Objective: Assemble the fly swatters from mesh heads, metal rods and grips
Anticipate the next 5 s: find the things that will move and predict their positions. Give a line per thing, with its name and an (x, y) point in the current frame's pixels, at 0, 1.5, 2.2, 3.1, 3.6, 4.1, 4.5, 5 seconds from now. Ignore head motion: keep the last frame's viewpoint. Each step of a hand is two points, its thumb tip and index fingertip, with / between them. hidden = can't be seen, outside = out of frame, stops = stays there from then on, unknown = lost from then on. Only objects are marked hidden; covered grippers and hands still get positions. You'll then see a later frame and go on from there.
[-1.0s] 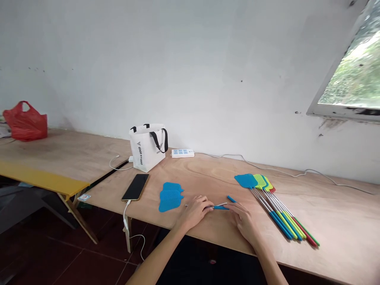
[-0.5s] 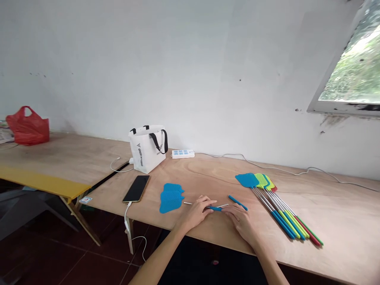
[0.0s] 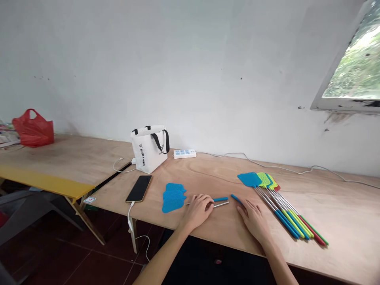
metal rod: (216, 205) (215, 213) (211, 206) (212, 203) (214, 204) (210, 204) stops
blue handle grip: (238, 200) (233, 217) (229, 211) stops
left hand: (213, 206)/(215, 205) (218, 212)/(218, 214) (213, 205)/(211, 206) (203, 204)/(211, 199) (214, 204)/(214, 208) (220, 214)/(215, 223) (215, 210)/(207, 220) (215, 208)/(209, 218)
right hand: (241, 208)/(237, 198) (228, 214)/(226, 218) (230, 212)/(225, 210) (234, 208)/(228, 204) (234, 209)/(226, 203) (233, 209)/(226, 200) stops

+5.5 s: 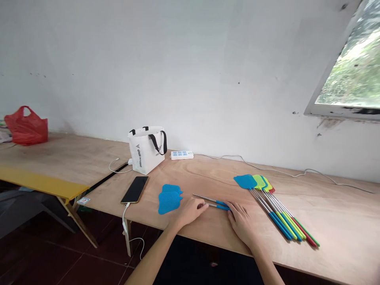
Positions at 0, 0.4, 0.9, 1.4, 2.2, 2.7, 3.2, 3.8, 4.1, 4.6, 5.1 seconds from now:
blue mesh swatter head: (169, 203) (171, 204) (172, 202) (178, 193) (183, 187) (184, 187) (185, 187) (188, 189) (186, 189) (187, 190) (191, 192)
metal rod with blue grip: (214, 200) (214, 200) (213, 203) (213, 202) (216, 208) (216, 207) (220, 201) (222, 201) (222, 200) (222, 203) (224, 206)
left hand: (207, 204)/(202, 212) (177, 198)/(175, 189) (178, 199)/(173, 191) (179, 191)/(177, 188) (185, 178)/(179, 186) (185, 177)/(180, 186) (185, 177)/(181, 185) (188, 179)/(184, 187) (186, 179)/(184, 185) (187, 179)/(185, 186) (192, 183)/(188, 189)
right hand: (231, 212)/(224, 202) (230, 211)/(223, 201) (226, 211)/(220, 206) (219, 213)/(216, 208) (221, 212)/(216, 211) (221, 212)/(217, 211) (227, 207)/(221, 201) (228, 207)/(222, 199) (228, 207)/(222, 199) (227, 208)/(220, 200) (227, 209)/(219, 203)

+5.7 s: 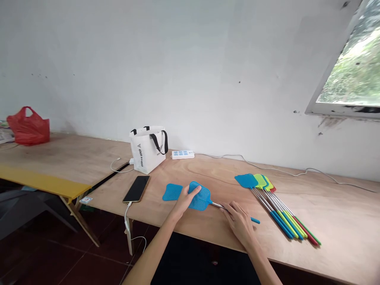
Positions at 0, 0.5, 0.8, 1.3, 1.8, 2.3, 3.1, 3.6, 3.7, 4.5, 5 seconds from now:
blue mesh swatter head: (199, 196) (204, 200) (206, 201) (188, 202) (191, 204) stops
blue mesh swatter head: (172, 192) (172, 192) (172, 192) (172, 192) (175, 190) (171, 192) (168, 194) (163, 180) (166, 177) (199, 188) (206, 197)
metal rod with blue grip: (233, 211) (239, 217) (241, 218) (222, 213) stops
metal rod: (215, 205) (215, 205) (215, 205) (215, 205) (214, 200) (214, 206) (217, 196) (219, 196) (220, 195) (228, 205) (230, 210)
blue handle grip: hidden hidden hidden hidden (232, 211) (234, 212) (235, 207) (235, 206) (241, 211) (255, 225) (258, 225)
left hand: (201, 186)/(197, 193) (204, 189)/(201, 196) (206, 190)/(201, 197) (190, 187)/(187, 184) (178, 191)/(169, 183) (174, 194)/(167, 183) (171, 203)/(164, 189) (165, 180)/(159, 170) (169, 176)/(163, 168) (199, 186)/(197, 183) (205, 192)/(202, 194)
right hand: (223, 209)/(219, 203) (222, 212)/(217, 206) (223, 212)/(217, 208) (222, 209)/(220, 210) (226, 206)/(223, 209) (231, 205)/(228, 210) (230, 203)/(228, 204) (231, 204)/(228, 205) (230, 205)/(226, 203) (227, 207)/(222, 202) (224, 209)/(219, 207)

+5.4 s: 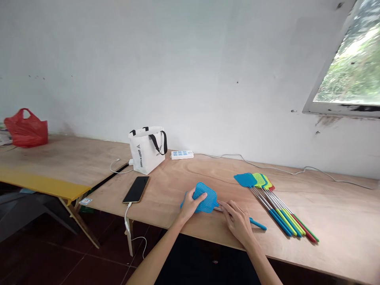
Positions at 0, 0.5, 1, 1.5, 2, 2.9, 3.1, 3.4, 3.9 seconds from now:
left hand: (206, 193)/(203, 195) (205, 192)/(203, 193) (206, 194)/(204, 196) (207, 194)/(204, 198) (208, 194)/(205, 197) (208, 194)/(204, 200) (209, 195)/(205, 199) (210, 196)/(205, 201) (211, 199)/(205, 203)

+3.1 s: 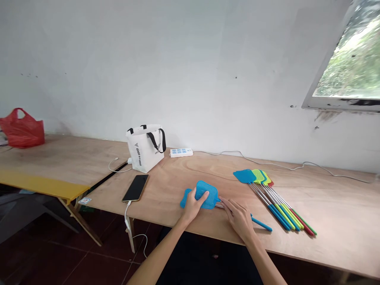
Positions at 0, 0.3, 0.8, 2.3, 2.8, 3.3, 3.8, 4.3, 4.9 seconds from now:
blue mesh swatter head: (207, 195) (207, 195) (207, 197) (206, 195) (191, 186) (193, 194) stops
metal rod: (229, 206) (229, 207) (229, 208) (228, 206) (214, 196) (215, 199) stops
blue handle grip: (262, 224) (262, 224) (261, 223) (259, 220) (232, 204) (231, 204) (235, 203) stops
left hand: (208, 192)/(204, 196) (209, 193)/(204, 198) (210, 196)/(205, 200) (208, 191)/(204, 198) (192, 181)/(190, 183) (190, 190)/(187, 179) (218, 208)/(216, 213) stops
right hand: (224, 205)/(218, 199) (224, 205)/(218, 202) (224, 207)/(218, 203) (224, 205)/(219, 205) (225, 202)/(223, 198) (228, 202)/(226, 202) (223, 206)/(222, 211) stops

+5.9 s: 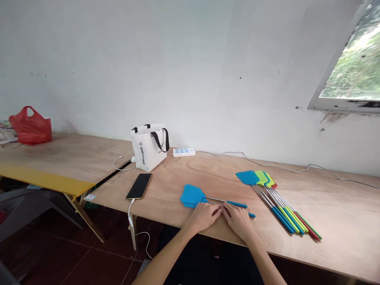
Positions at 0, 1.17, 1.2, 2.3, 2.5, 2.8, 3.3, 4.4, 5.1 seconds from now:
blue mesh swatter head: (194, 193) (194, 193) (194, 193) (194, 193) (194, 195) (195, 194) (194, 195) (195, 184) (192, 177)
blue handle grip: (237, 204) (237, 204) (237, 204) (237, 204) (236, 204) (236, 204) (236, 201) (246, 205) (235, 211)
left hand: (221, 210)/(219, 216) (221, 210)/(219, 215) (221, 210)/(219, 215) (204, 190)/(201, 201) (191, 185)/(188, 195) (192, 188)/(189, 197) (192, 188)/(189, 196) (195, 178)/(194, 182) (211, 187)/(215, 190)
right hand: (224, 207)/(223, 212) (224, 207)/(224, 213) (224, 207)/(223, 213) (245, 198)/(246, 205) (245, 201)/(246, 207) (243, 202)/(243, 206) (242, 200)/(243, 204) (237, 203)/(234, 205) (226, 203)/(222, 207)

